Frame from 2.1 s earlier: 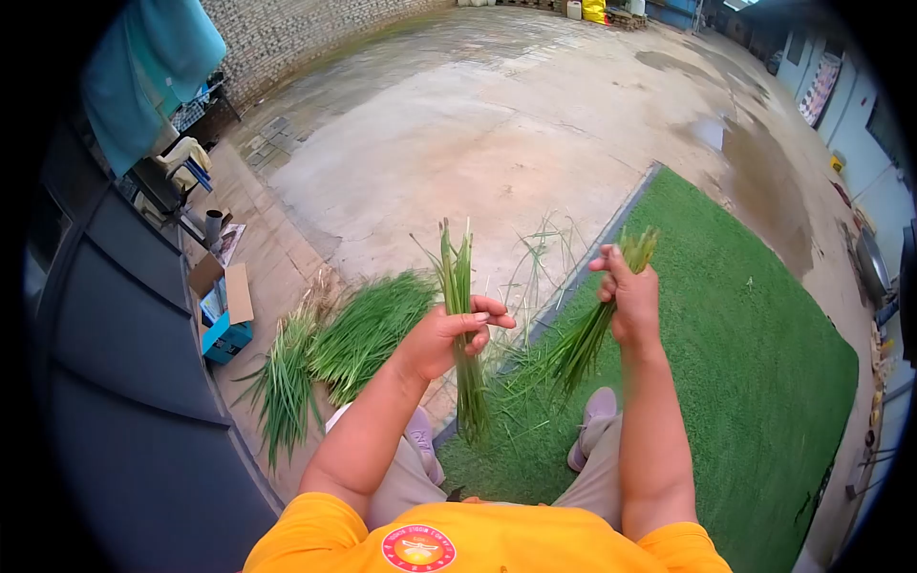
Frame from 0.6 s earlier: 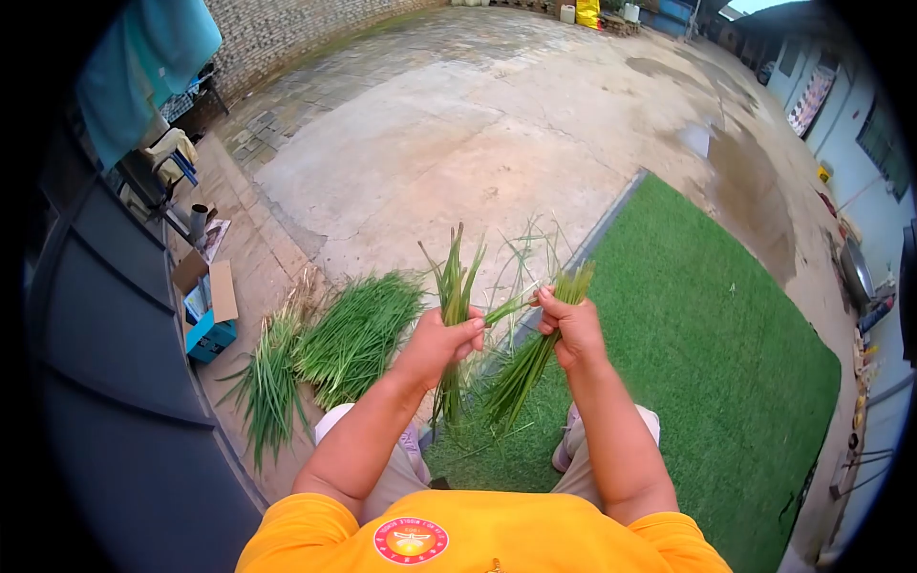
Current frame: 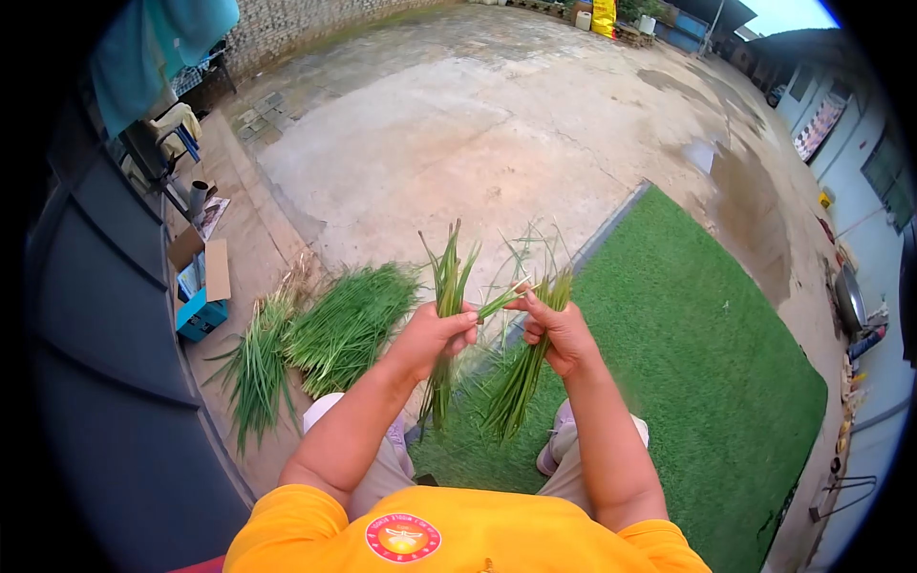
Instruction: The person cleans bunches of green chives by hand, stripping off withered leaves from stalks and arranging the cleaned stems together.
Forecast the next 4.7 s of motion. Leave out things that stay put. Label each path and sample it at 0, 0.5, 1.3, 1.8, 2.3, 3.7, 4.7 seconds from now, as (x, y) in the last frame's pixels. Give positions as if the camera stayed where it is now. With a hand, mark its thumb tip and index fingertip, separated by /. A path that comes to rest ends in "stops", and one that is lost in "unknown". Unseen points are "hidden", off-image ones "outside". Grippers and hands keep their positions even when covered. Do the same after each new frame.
thin bunch of untrimmed chives: (447, 318) (435, 318) (402, 305) (469, 354) (467, 355) (397, 298) (417, 306)
thick bunch of cleaned chives: (532, 348) (592, 325) (605, 312) (537, 350) (541, 347) (585, 335) (596, 334)
left hand: (475, 313)/(474, 315) (461, 323)/(462, 320) (428, 294)/(435, 286) (494, 357)/(506, 352) (492, 360)/(498, 367) (419, 287)/(428, 279) (447, 313)/(444, 316)
right hand: (528, 292)/(521, 290) (629, 268)/(620, 268) (647, 268)/(638, 266) (533, 287)/(527, 285) (535, 288)/(532, 291) (626, 269)/(620, 276) (614, 268)/(610, 280)

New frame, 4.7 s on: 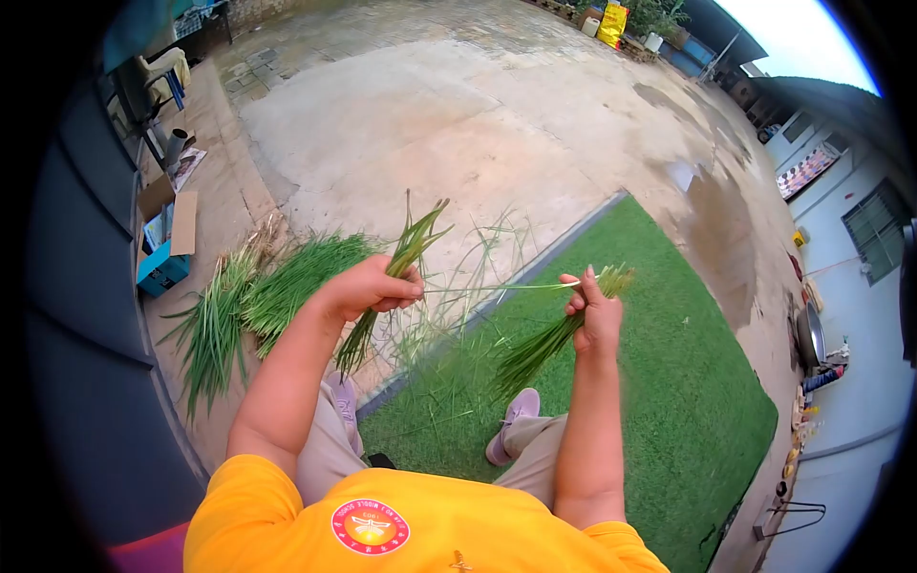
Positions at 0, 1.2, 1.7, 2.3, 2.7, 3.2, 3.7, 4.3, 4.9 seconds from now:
thin bunch of untrimmed chives: (390, 279) (383, 275) (345, 265) (385, 284) (447, 325) (449, 322) (443, 303) (407, 291) (407, 291)
thick bunch of cleaned chives: (565, 329) (504, 356) (502, 355) (562, 317) (521, 332) (530, 331) (536, 320) (548, 316) (548, 312)
left hand: (419, 290)/(415, 292) (390, 241)/(396, 243) (331, 214)/(335, 216) (410, 267)/(422, 267) (474, 327)/(480, 330) (473, 301)/(484, 312) (471, 297)/(467, 298) (433, 279)/(430, 280) (433, 295)/(432, 294)
right hand: (590, 268)/(584, 279) (488, 294)/(487, 305) (471, 331)/(471, 319) (583, 273)/(568, 282) (512, 279)/(510, 281) (528, 278)/(524, 279) (553, 266)/(550, 270) (586, 259)/(575, 269) (581, 258)/(575, 259)

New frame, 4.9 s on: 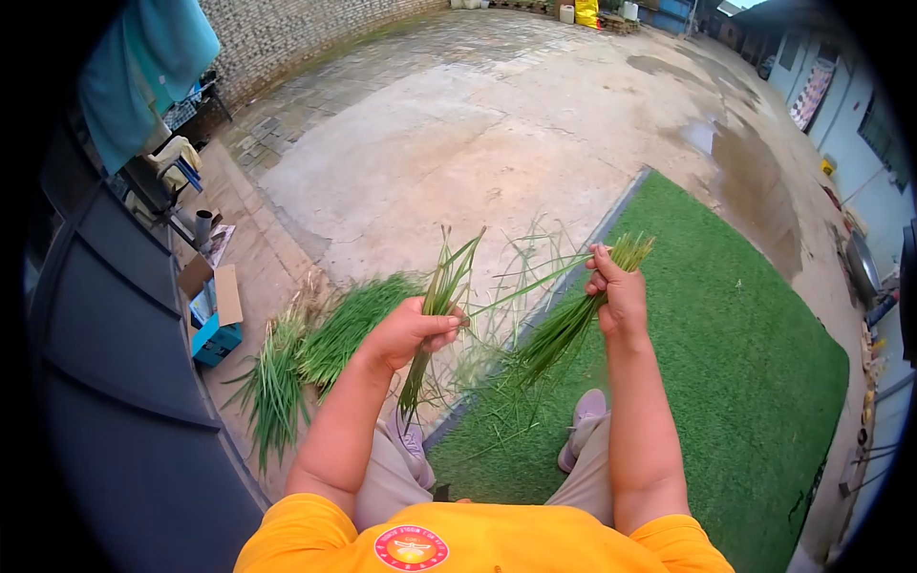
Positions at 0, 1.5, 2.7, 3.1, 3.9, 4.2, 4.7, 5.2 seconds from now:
thin bunch of untrimmed chives: (433, 318) (436, 317) (393, 300) (411, 291) (489, 335) (482, 333) (470, 330) (476, 335)
thick bunch of cleaned chives: (579, 309) (600, 315) (609, 315) (621, 323) (558, 339) (551, 351) (551, 351) (551, 362)
left hand: (457, 317)/(458, 316) (458, 305)/(472, 308) (410, 275)/(421, 276) (433, 269)/(439, 263) (522, 339)/(520, 335) unknown
right hand: (598, 247)/(593, 249) (604, 257)/(606, 260) (644, 249)/(639, 253) (634, 263)/(627, 263) (541, 289)/(538, 285) (518, 316)/(523, 313) (518, 323)/(525, 324) (516, 332)/(527, 335)

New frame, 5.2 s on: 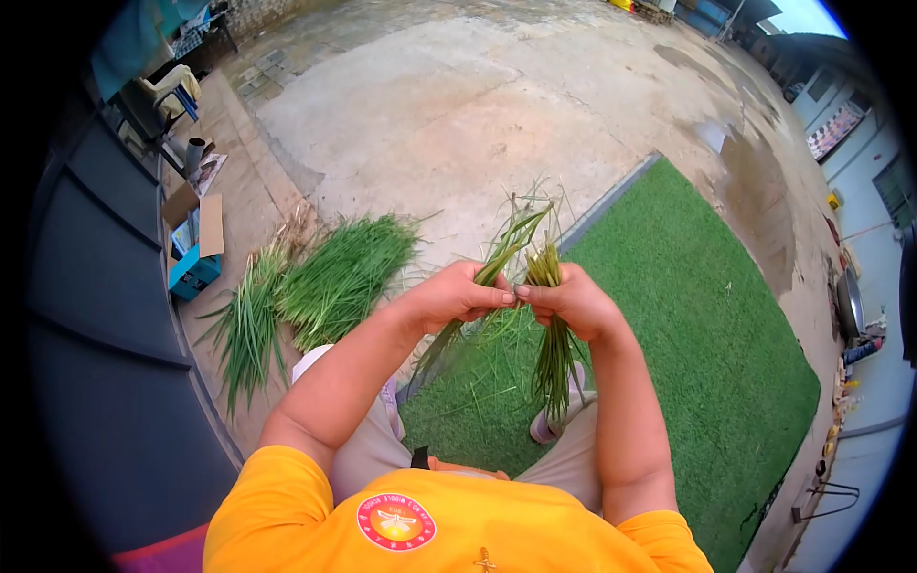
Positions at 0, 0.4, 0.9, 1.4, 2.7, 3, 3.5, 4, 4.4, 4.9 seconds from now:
thin bunch of untrimmed chives: (477, 286) (416, 243) (305, 226) (390, 239) (472, 277) (452, 275) (441, 271) (383, 245) (401, 255) (487, 298)
thick bunch of cleaned chives: (553, 327) (574, 320) (625, 294) (611, 293) (568, 301) (608, 289) (613, 287) (604, 276) (593, 277) (544, 310)
left hand: (510, 298)/(508, 299) (447, 228)/(444, 229) (291, 184)/(295, 186) (405, 203)/(412, 210) (511, 278)/(512, 283) (483, 282)/(485, 286) (462, 287)/(471, 287) (406, 233)/(411, 214) (423, 232)/(430, 228) (514, 300)/(521, 307)
right hand: (520, 289)/(531, 294) (547, 280)/(553, 279) (663, 236)/(665, 240) (634, 235)/(633, 236) (580, 238)/(580, 238) (647, 233)/(642, 232) (667, 235)/(663, 233) (671, 233)/(665, 228) (661, 226)/(652, 222) (533, 241)/(527, 237)

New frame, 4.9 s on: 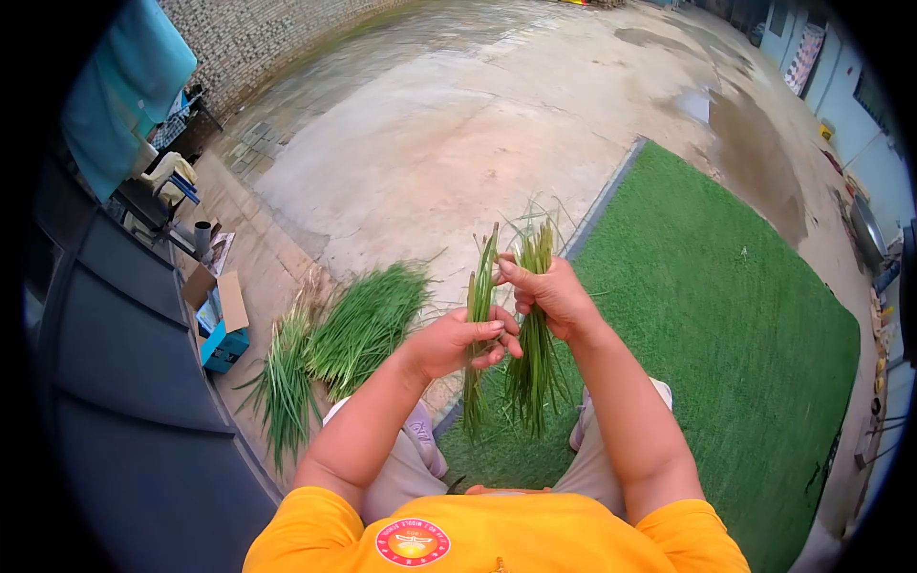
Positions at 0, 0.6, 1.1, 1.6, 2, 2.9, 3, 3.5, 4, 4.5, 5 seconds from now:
thin bunch of untrimmed chives: (476, 327) (474, 319) (450, 318) (425, 324) (434, 331) (445, 317) (449, 315) (455, 320) (390, 293) (351, 295) (470, 313)
thick bunch of cleaned chives: (533, 327) (556, 309) (559, 296) (574, 300) (553, 304) (528, 322) (529, 320) (533, 326) (566, 309) (598, 290) (523, 321)
left hand: (501, 324)/(512, 329) (489, 299)/(499, 309) (472, 314)/(476, 322) (442, 298)/(455, 307) (459, 314)/(467, 326) (473, 307)/(476, 311) (477, 306)/(482, 310) (482, 303)/(489, 307) (390, 255)/(397, 261) (342, 251)/(352, 255) (493, 295)/(499, 308)
right hand: (506, 265)/(504, 261) (534, 251)/(534, 253) (522, 277)/(529, 270) (540, 250)/(549, 240) (513, 275)/(520, 274) (499, 271)/(501, 271) (500, 270)/(503, 273) (495, 297)/(498, 301) (546, 258)/(548, 266) (601, 226)/(603, 227) (508, 258)/(508, 260)

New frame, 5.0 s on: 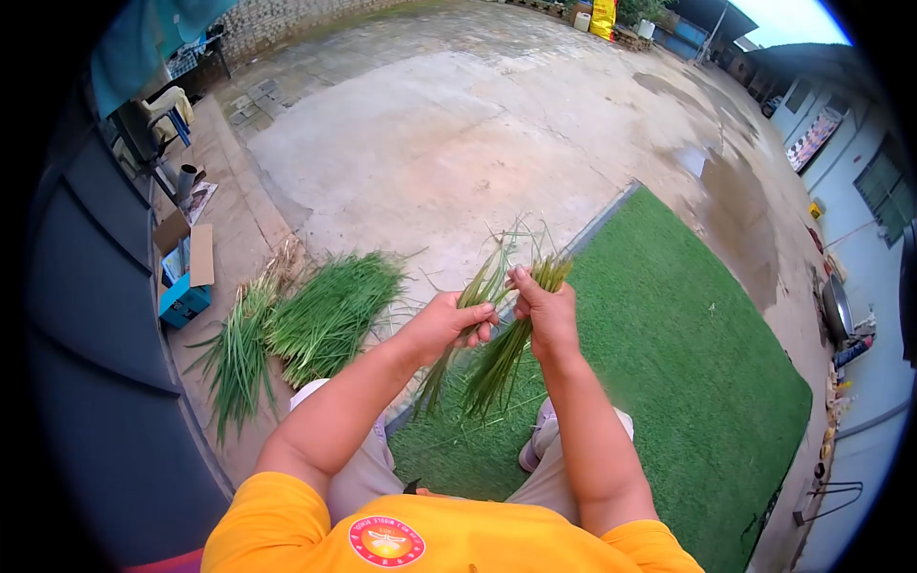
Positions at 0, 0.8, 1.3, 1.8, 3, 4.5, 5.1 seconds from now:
thin bunch of untrimmed chives: (464, 318) (442, 316) (470, 341) (468, 343) (454, 330) (462, 344) (440, 318)
thick bunch of cleaned chives: (516, 335) (616, 319) (555, 335) (541, 337) (533, 332) (524, 345) (537, 341)
left hand: (491, 305)/(493, 318) (466, 310)/(479, 311) (495, 326)/(505, 335) (495, 323)/(505, 344) (485, 307)/(491, 332) (499, 329)/(502, 346) (467, 296)/(482, 310)
right hand: (513, 272)/(511, 274) (673, 272)/(664, 273) (554, 272)/(545, 274) (521, 290)/(520, 298) (530, 274)/(528, 278) (505, 293)/(511, 296) (528, 290)/(528, 286)

